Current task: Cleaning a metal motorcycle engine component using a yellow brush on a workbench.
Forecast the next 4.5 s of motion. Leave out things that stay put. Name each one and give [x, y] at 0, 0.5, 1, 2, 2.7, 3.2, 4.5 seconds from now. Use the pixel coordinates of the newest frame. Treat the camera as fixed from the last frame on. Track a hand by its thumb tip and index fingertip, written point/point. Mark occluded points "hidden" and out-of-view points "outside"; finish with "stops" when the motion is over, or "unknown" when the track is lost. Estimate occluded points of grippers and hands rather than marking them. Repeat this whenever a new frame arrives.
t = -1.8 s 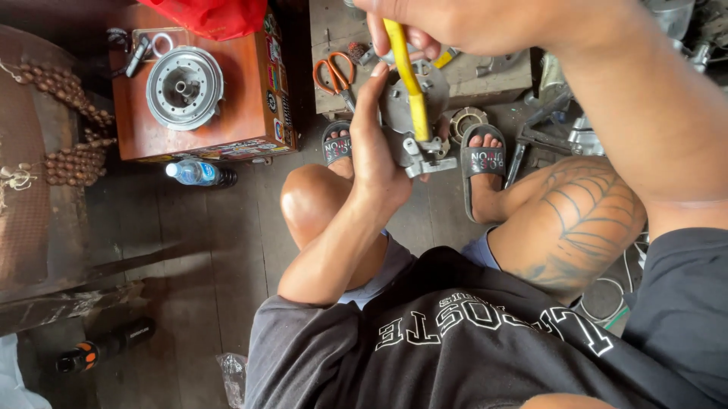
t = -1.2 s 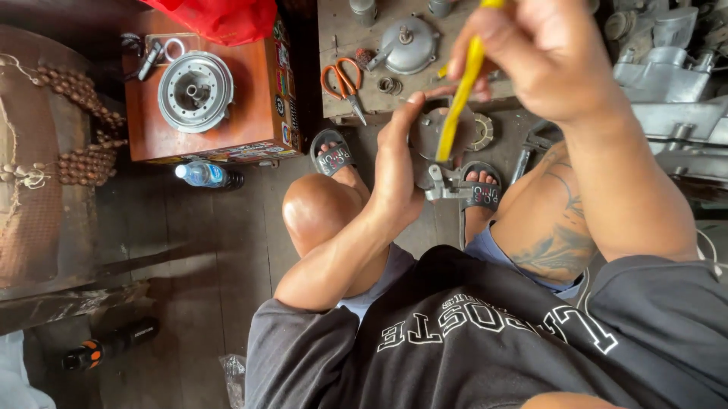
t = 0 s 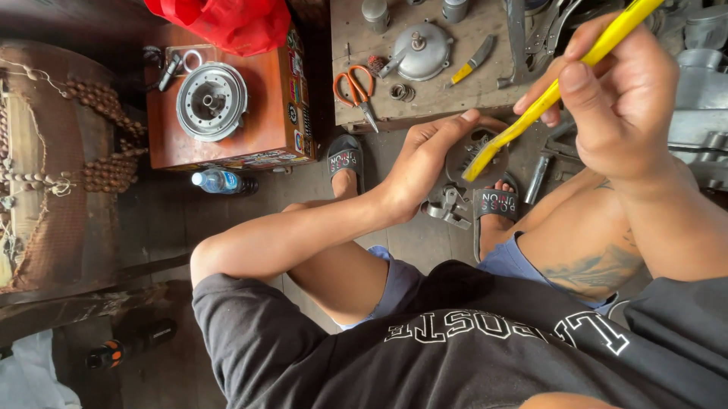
yellow brush: [551, 97] [549, 103] [559, 95] [564, 84] [562, 69] [548, 76] [553, 69]
round metal engine component with bracket: [469, 167] [469, 175] [478, 162] [490, 142] [477, 140] stops
left hand: [473, 111]/[508, 131] [474, 118]/[509, 133] [483, 107]/[515, 121] [497, 84]/[532, 101] [477, 80]/[516, 97] [469, 79]/[506, 95] [472, 80]/[510, 96]
right hand: [566, 65]/[573, 53] [566, 75]/[573, 59] [578, 59]/[590, 50] [576, 57]/[588, 42] [593, 17]/[595, 18] [568, 36]/[574, 29] [575, 23]/[581, 18]

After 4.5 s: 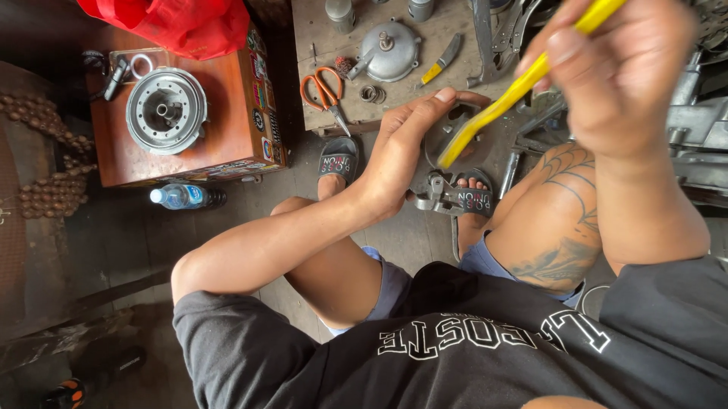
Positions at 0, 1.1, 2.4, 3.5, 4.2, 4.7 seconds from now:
yellow brush: [530, 78] [528, 80] [541, 66] [521, 88] [533, 67] [524, 80]
right hand: [552, 31]/[556, 25] [541, 39]/[542, 36] [572, 14]/[571, 20] [526, 56]/[541, 41] [556, 16]/[562, 16] [539, 37]/[543, 33]

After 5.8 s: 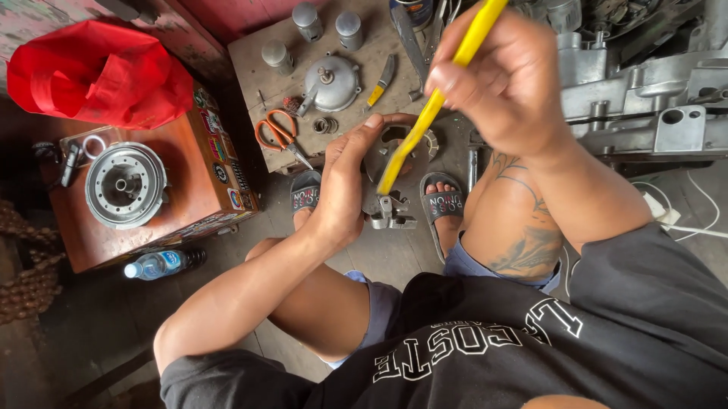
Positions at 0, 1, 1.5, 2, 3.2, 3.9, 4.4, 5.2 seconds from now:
yellow brush: [437, 99] [452, 81] [436, 106] [434, 98] [442, 105] [469, 86] [468, 73] [452, 72]
round metal engine component with bracket: [397, 169] [397, 170] [398, 167] [398, 167] [408, 168] [417, 164] [409, 159] [398, 162]
left hand: [376, 116]/[415, 123] [380, 117]/[414, 123] [379, 114]/[416, 121] [380, 112]/[414, 119] [393, 110]/[431, 115] [405, 107]/[444, 110] [391, 106]/[427, 108] [376, 106]/[414, 110]
right hand: [435, 68]/[439, 53] [462, 33]/[464, 35] [429, 81]/[437, 69] [432, 64]/[434, 50] [428, 72]/[439, 63] [476, 38]/[479, 33] [482, 20]/[486, 16] [461, 25]/[462, 19]

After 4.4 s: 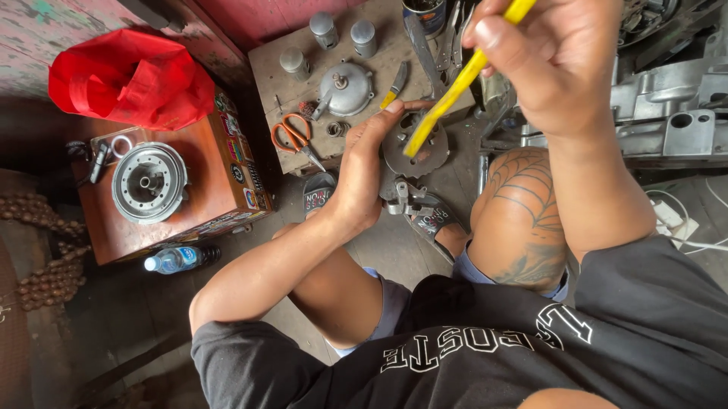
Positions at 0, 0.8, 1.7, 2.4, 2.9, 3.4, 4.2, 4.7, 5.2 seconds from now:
yellow brush: [470, 72] [454, 72] [475, 72] [464, 77] [454, 93] [440, 98] [444, 74] [444, 75] [442, 94]
round metal engine component with bracket: [414, 156] [404, 158] [406, 159] [406, 158] [410, 154] [406, 151] [394, 149] [389, 148] [394, 144]
left hand: [397, 104]/[432, 107] [382, 103]/[420, 109] [388, 103]/[432, 107] [390, 101]/[434, 104] [396, 101]/[435, 104] [391, 97]/[431, 98] [376, 98]/[413, 100] [370, 99]/[407, 100] [377, 91]/[417, 93]
right hand: [482, 22]/[486, 18] [463, 27]/[464, 22] [495, 17]/[502, 16] [478, 28]/[483, 20] [462, 51]/[463, 47] [438, 68]/[442, 52] [464, 23]/[476, 0] [459, 28]/[465, 21] [446, 59]/[451, 48]

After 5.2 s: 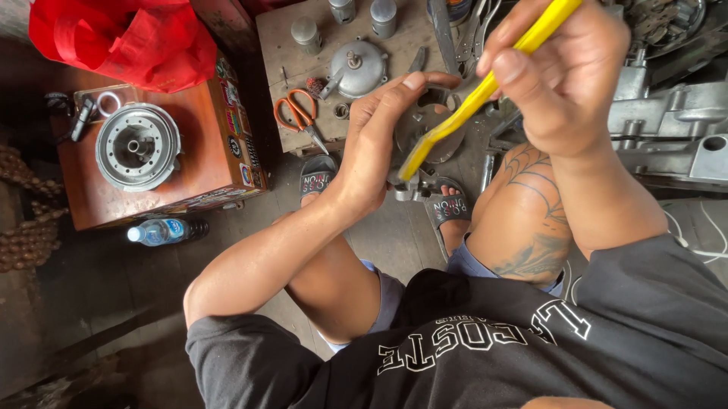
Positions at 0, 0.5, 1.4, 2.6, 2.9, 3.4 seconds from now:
yellow brush: [485, 90] [520, 60] [495, 69] [541, 62] [529, 55] [547, 35]
round metal engine component with bracket: [425, 139] [430, 136] [435, 123] [403, 74] [411, 88] [413, 79]
left hand: [417, 78]/[456, 85] [420, 75]/[463, 84] [416, 67]/[448, 65] [388, 64]/[392, 63] [419, 78]/[434, 71] [412, 75]/[409, 71]
right hand: [498, 51]/[500, 39] [563, 8]/outside [522, 25]/[522, 19] [562, 38]/[576, 28] outside outside/[602, 40]

